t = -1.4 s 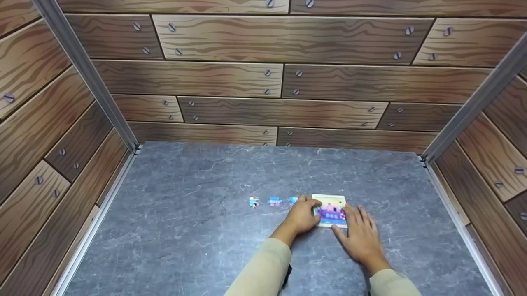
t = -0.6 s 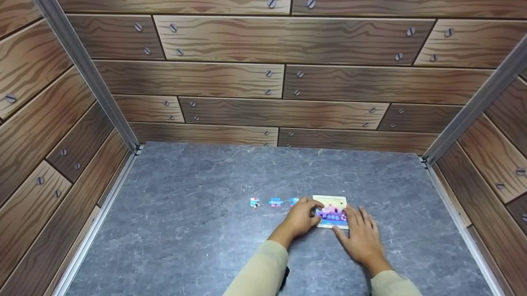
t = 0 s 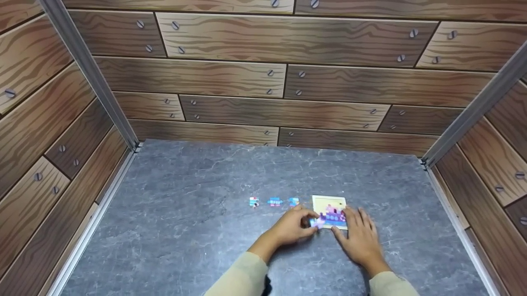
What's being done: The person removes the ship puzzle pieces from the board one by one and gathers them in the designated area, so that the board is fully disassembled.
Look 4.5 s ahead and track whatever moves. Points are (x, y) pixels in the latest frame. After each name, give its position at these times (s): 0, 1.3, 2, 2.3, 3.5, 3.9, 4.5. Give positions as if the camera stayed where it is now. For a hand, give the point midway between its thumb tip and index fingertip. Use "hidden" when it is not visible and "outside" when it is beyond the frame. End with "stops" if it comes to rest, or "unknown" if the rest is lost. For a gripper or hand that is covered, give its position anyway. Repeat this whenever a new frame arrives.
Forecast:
purple and light blue puzzle piece: (317, 222) (256, 221) (256, 222) (256, 222) hidden (254, 223) (254, 223)
left hand: (323, 225) (264, 224) (263, 224) (262, 224) (288, 208) (320, 211) (332, 212)

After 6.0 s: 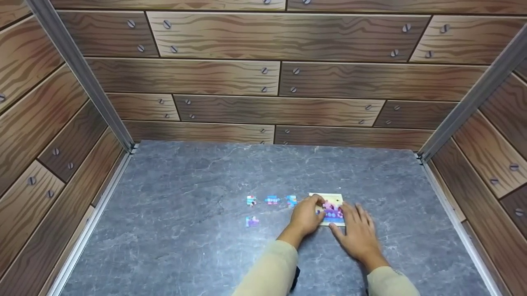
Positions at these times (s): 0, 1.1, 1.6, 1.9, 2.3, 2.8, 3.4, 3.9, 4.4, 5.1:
pink cross-shaped puzzle piece: (328, 207) (328, 207) (327, 207) (327, 207) (326, 208) (327, 214) (308, 216) (278, 216) (273, 219) (273, 220)
left hand: (330, 210) (331, 209) (331, 207) (332, 208) (332, 210) (333, 218) (313, 217) (286, 215) (281, 220) (281, 222)

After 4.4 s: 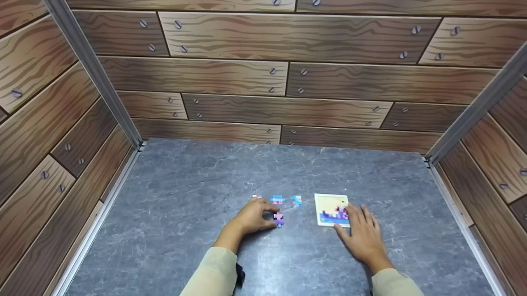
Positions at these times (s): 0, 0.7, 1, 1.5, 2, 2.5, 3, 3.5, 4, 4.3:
left hand: (285, 220) (286, 221) (286, 221) (291, 212) (321, 212) (339, 211) stops

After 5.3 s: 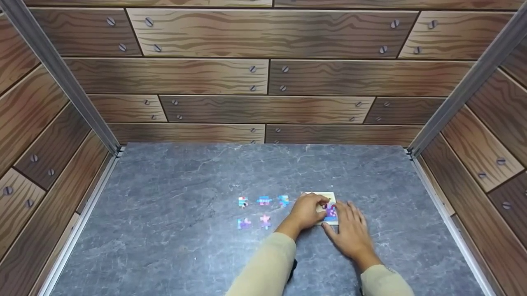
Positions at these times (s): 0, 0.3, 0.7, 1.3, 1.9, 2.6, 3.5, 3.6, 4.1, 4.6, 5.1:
magenta and white puzzle piece: (329, 208) (330, 208) (330, 208) (327, 203) (325, 196) (297, 211) (285, 223) (285, 223) (285, 223) (284, 223) hidden
left hand: (332, 209) (333, 209) (332, 210) (330, 205) (328, 199) (303, 211) (291, 224) (291, 224) (291, 224) (291, 224) (303, 215)

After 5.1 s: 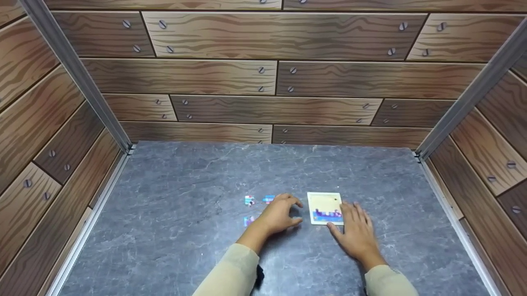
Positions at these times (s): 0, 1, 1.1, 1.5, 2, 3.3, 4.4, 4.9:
left hand: (309, 215) (325, 217) (325, 217) (324, 217) (328, 218) (326, 220) (325, 217) (320, 215)

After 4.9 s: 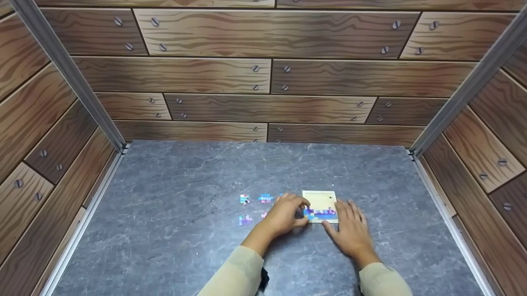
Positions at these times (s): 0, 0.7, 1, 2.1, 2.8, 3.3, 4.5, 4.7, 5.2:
blue corner puzzle piece: (309, 214) (289, 221) (275, 225) (248, 244) (246, 246) (246, 246) hidden hidden (244, 248)
left hand: (315, 214) (296, 219) (283, 226) (256, 246) (254, 248) (254, 248) (305, 214) (315, 215) (329, 214)

